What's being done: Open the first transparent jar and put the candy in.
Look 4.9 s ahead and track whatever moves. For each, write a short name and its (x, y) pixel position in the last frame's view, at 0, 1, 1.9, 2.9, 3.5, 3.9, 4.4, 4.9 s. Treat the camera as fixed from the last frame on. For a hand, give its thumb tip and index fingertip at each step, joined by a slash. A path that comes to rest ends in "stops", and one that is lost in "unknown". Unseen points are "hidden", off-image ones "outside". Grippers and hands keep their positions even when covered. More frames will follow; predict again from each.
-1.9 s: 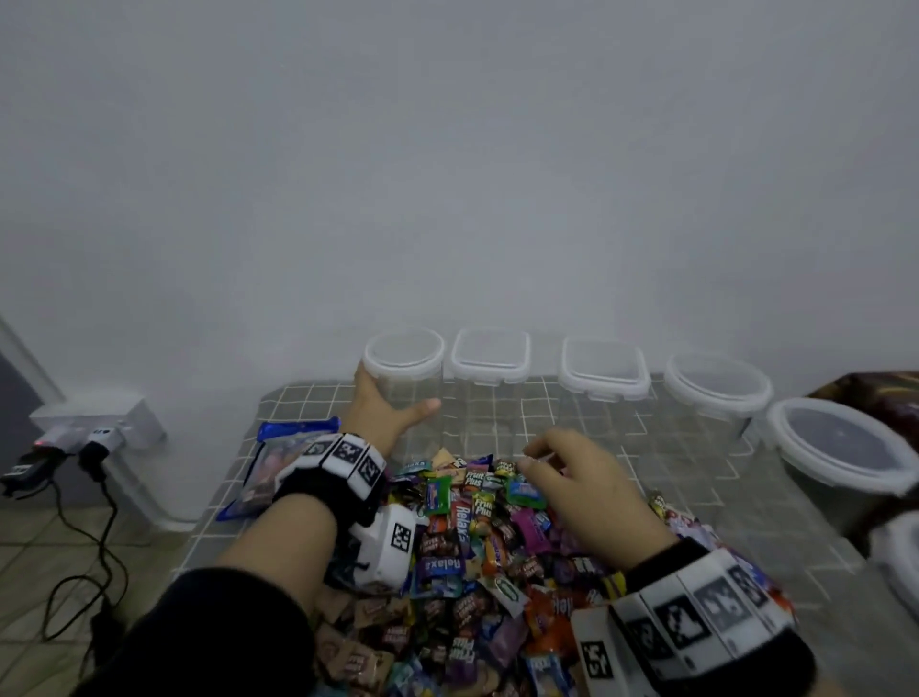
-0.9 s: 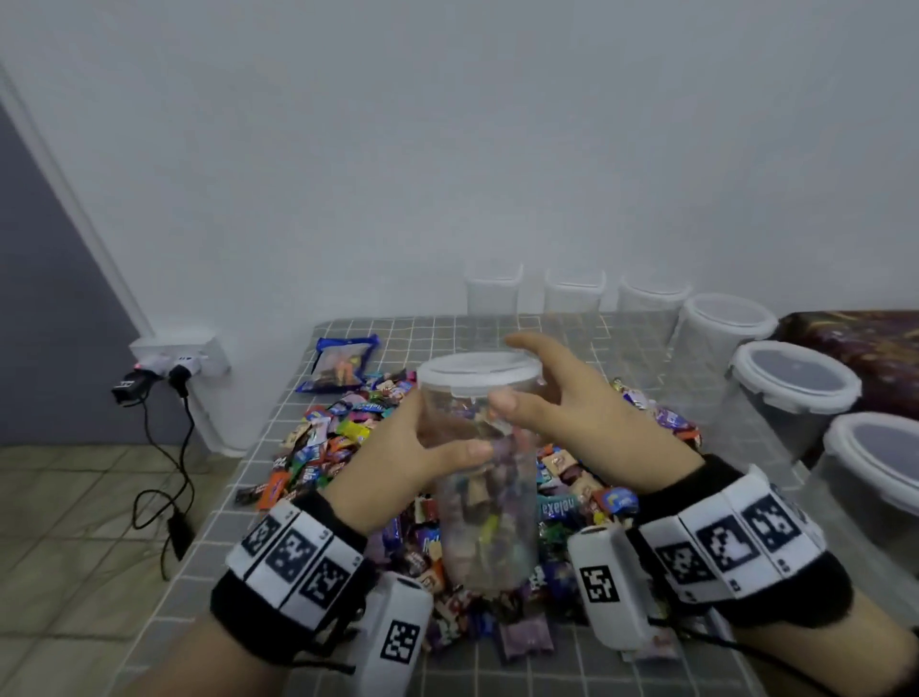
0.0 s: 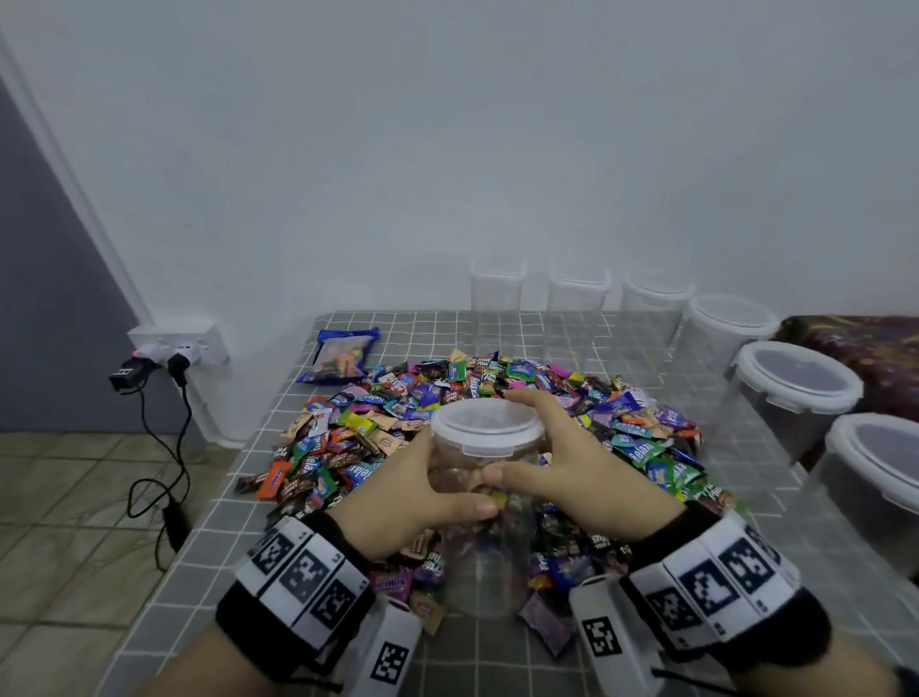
clear round plastic jar: (485, 529) (485, 500) (486, 502) (495, 534) (500, 516) (497, 545) (501, 548) (512, 513)
round white-rimmed jar lid: (487, 425) (487, 425) (486, 425) (490, 419) (496, 427) (486, 423) (490, 422) (517, 434)
left hand: (501, 509)/(479, 422) (503, 509)/(471, 405) (498, 511)/(472, 407) (519, 512)/(494, 402) (527, 509)/(499, 404) (520, 473)/(484, 411) (524, 477)/(525, 450) (462, 499)/(422, 356)
right hand: (481, 471)/(499, 388) (500, 376)/(509, 413) (502, 386)/(521, 392) (498, 465)/(483, 419) (514, 478)/(501, 439) (484, 472)/(467, 432) (467, 451)/(471, 432) (537, 511)/(571, 382)

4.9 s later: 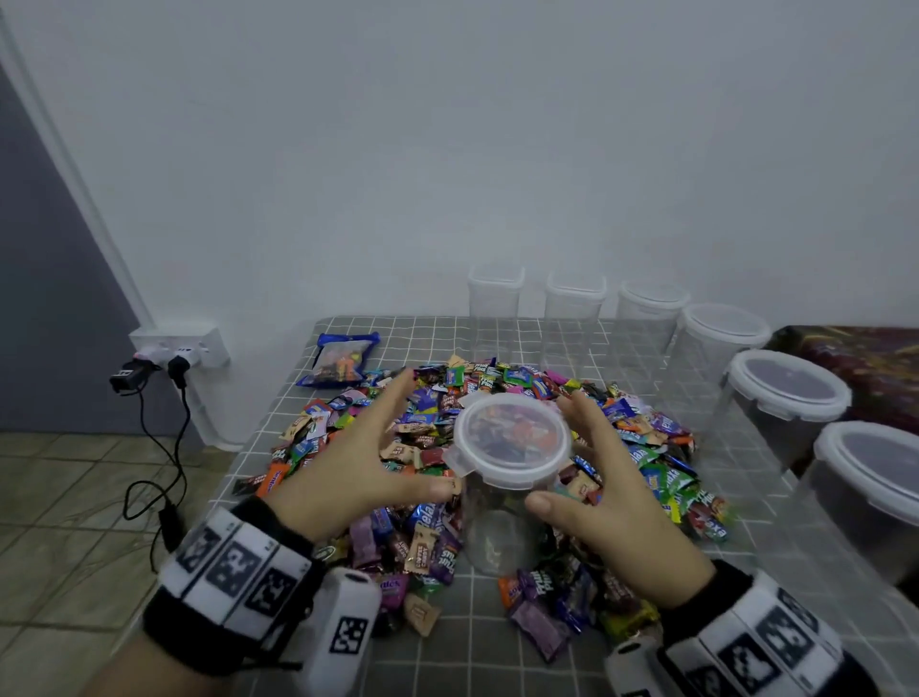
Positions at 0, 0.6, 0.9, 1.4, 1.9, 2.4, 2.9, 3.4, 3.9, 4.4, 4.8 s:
clear round plastic jar: (505, 514) (502, 516) (488, 488) stops
round white-rimmed jar lid: (511, 437) (512, 429) (491, 383) (256, 533) (232, 609) (229, 620) (226, 631) stops
pile of colorful wrapped candies: (452, 438) (452, 438) (452, 438) (452, 438) (452, 438) (452, 438) (477, 453) (488, 462) (488, 439) stops
left hand: (456, 499)/(419, 360) (525, 485)/(528, 368) (508, 440)/(503, 329) (276, 602)/(270, 496) (310, 626)/(296, 501) (425, 646)/(446, 617) (423, 545)/(435, 534) (370, 552)/(362, 562) (388, 525)/(382, 531) (406, 441)/(409, 448) (446, 470)/(437, 407)
right hand: (530, 512)/(565, 387) (485, 511)/(500, 412) (470, 504)/(489, 414) (473, 505)/(494, 422) (524, 511)/(524, 460) (547, 651)/(507, 627) (545, 535)/(522, 525) (669, 634)/(685, 650) (575, 527)/(591, 537) (558, 437)/(560, 446) (533, 473)/(536, 386)

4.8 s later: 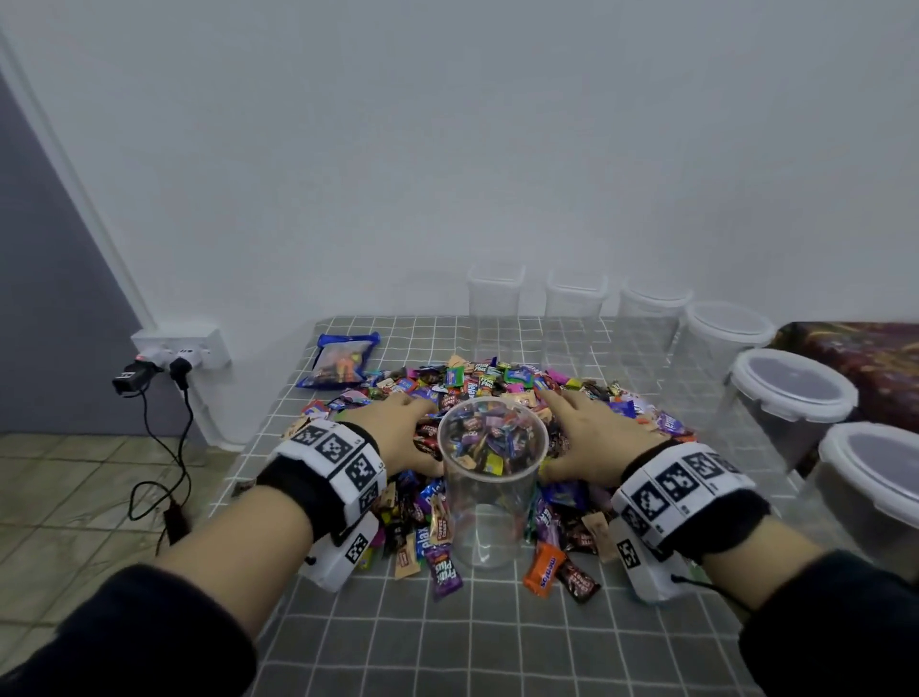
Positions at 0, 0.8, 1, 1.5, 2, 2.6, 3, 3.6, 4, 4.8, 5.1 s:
clear round plastic jar: (491, 486) (491, 486) (491, 486) (491, 486) (491, 486) (491, 486) (487, 491) (490, 504) (488, 511) (488, 490) (490, 487)
handful of candies with yellow wrapper: hidden hidden hidden (551, 413) (534, 376) (487, 453) (486, 546) (486, 546) (486, 546) (486, 546) hidden
handful of candies with tan wrapper: hidden hidden hidden (430, 419) (449, 383) (450, 385) (448, 372) (518, 406) (524, 427) (491, 514) (491, 514)
left hand: (445, 472)/(436, 408) (449, 466)/(440, 463) (444, 456)/(435, 462) (439, 417)/(439, 426) (444, 388)/(448, 389) (446, 395)/(452, 390) (442, 382)/(454, 382) (510, 415)/(527, 393) (517, 436)/(526, 422) (443, 389)/(457, 369) (435, 486)/(424, 410)
right hand: (533, 475)/(537, 386) (516, 481)/(507, 442) (534, 450)/(526, 447) (553, 412)/(547, 419) (511, 374)/(503, 372) (467, 428)/(465, 427) (484, 476)/(515, 370) (486, 478)/(494, 395) (486, 481)/(494, 395) (505, 470)/(500, 406) (529, 466)/(545, 401)

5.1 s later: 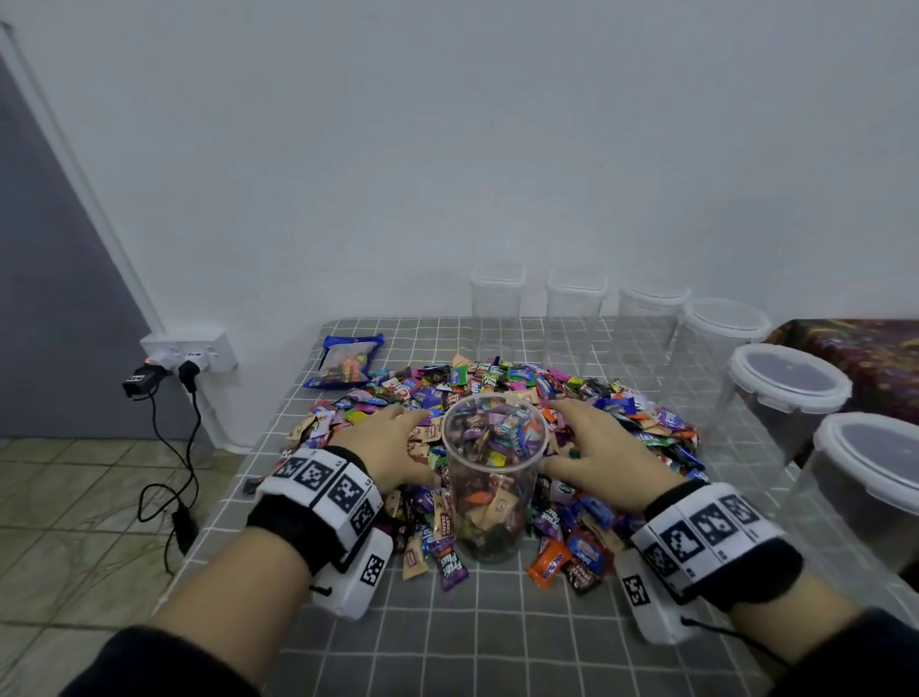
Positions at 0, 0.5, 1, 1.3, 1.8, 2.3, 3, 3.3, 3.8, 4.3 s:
handful of candies with purple wrapper: hidden hidden hidden (550, 453) (561, 430) (563, 380) (513, 397) (495, 511) hidden hidden
handful of candies with blue-purple wrapper: hidden hidden hidden hidden (428, 436) (432, 408) (435, 397) (441, 384) (492, 376) (504, 417)
left hand: (440, 480)/(428, 407) (452, 492)/(441, 426) (434, 470)/(421, 470) (428, 453)/(419, 458) (432, 431)/(426, 432) (441, 402)/(433, 391) (443, 395)/(439, 383) (448, 384)/(441, 369) (507, 384)/(506, 373) (517, 422)/(523, 395)
right hand: (531, 460)/(547, 396) (521, 496)/(525, 420) (528, 471)/(526, 450) (542, 455)/(539, 449) (562, 431)/(552, 429) (566, 382)/(557, 388) (503, 400)/(486, 386) (498, 405)/(493, 377) (485, 483)/(503, 393) (487, 482)/(500, 401)

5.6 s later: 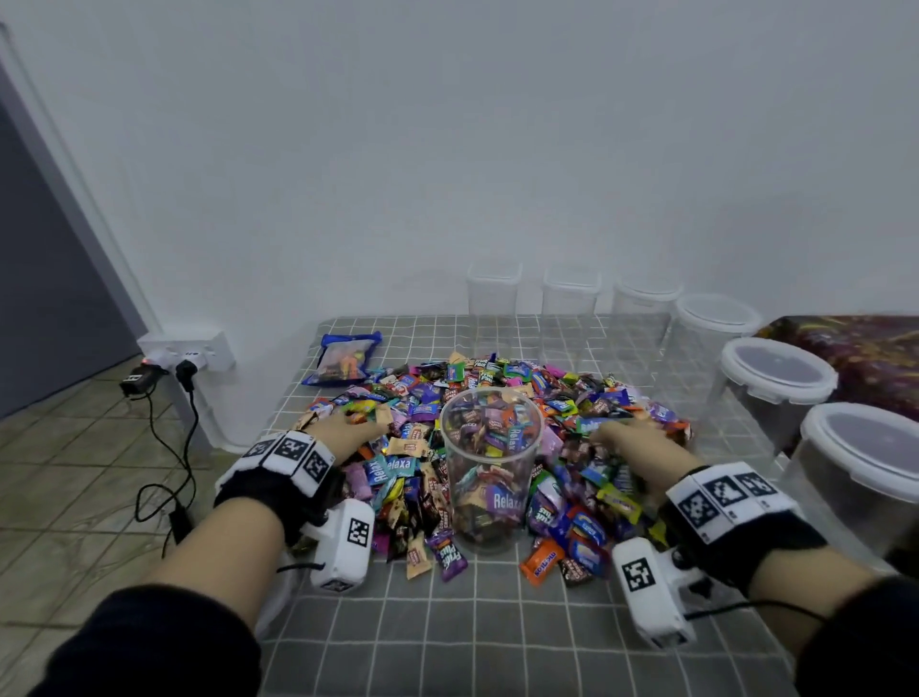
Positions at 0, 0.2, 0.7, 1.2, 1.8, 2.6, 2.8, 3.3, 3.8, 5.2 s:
handful of candies with dark brown wrapper: hidden hidden hidden hidden hidden hidden (546, 452) (560, 432) (570, 353) (480, 474)
left hand: (400, 424)/(361, 427) (417, 395)/(409, 399) (426, 539)/(423, 551) (430, 498)/(440, 494) (448, 448)/(444, 429) (432, 460)/(436, 453) (427, 453)/(426, 459) (431, 427)/(425, 439) (434, 418)/(425, 427) (429, 416)/(429, 417)
right hand: (588, 434)/(598, 440) (557, 414)/(549, 416) (610, 582)/(589, 607) (572, 490)/(536, 477) (545, 446)/(542, 394) (533, 470)/(530, 444) (531, 452)/(533, 444) (554, 426)/(563, 437) (560, 362)/(566, 383) (474, 473)/(504, 366)

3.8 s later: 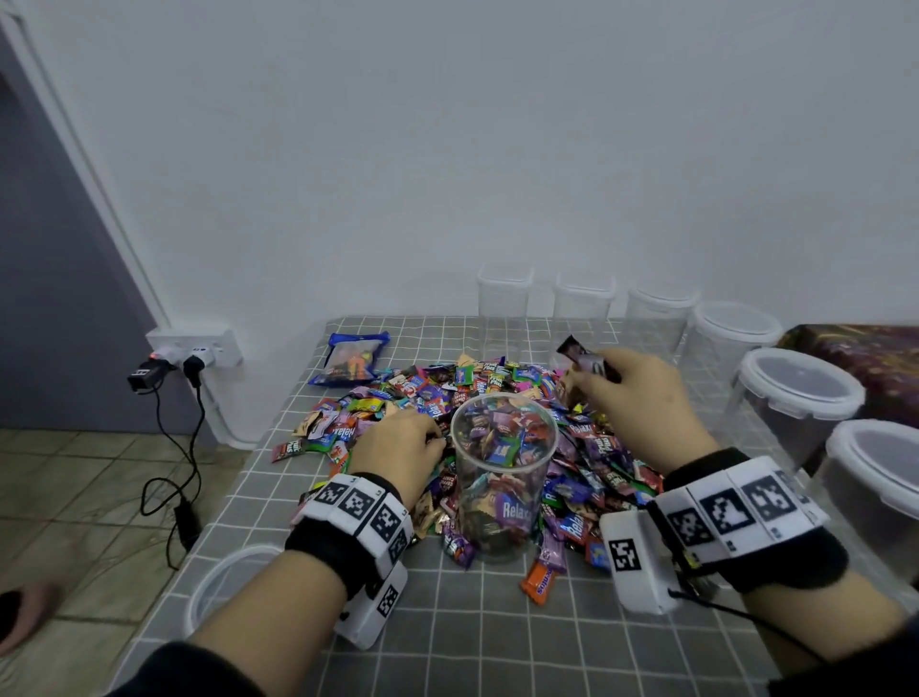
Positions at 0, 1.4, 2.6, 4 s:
handful of candies with dark brown wrapper: (586, 361) (491, 484) hidden hidden
handful of mixed wrapped candies: (435, 435) (428, 434) (500, 422) (500, 486)
left hand: (443, 423)/(434, 431) (438, 420)/(438, 422) (521, 411)/(527, 404) (422, 518)/(437, 435)
right hand: (574, 369)/(581, 391) (485, 484)/(517, 373) (497, 485)/(509, 390) (567, 530)/(533, 427)

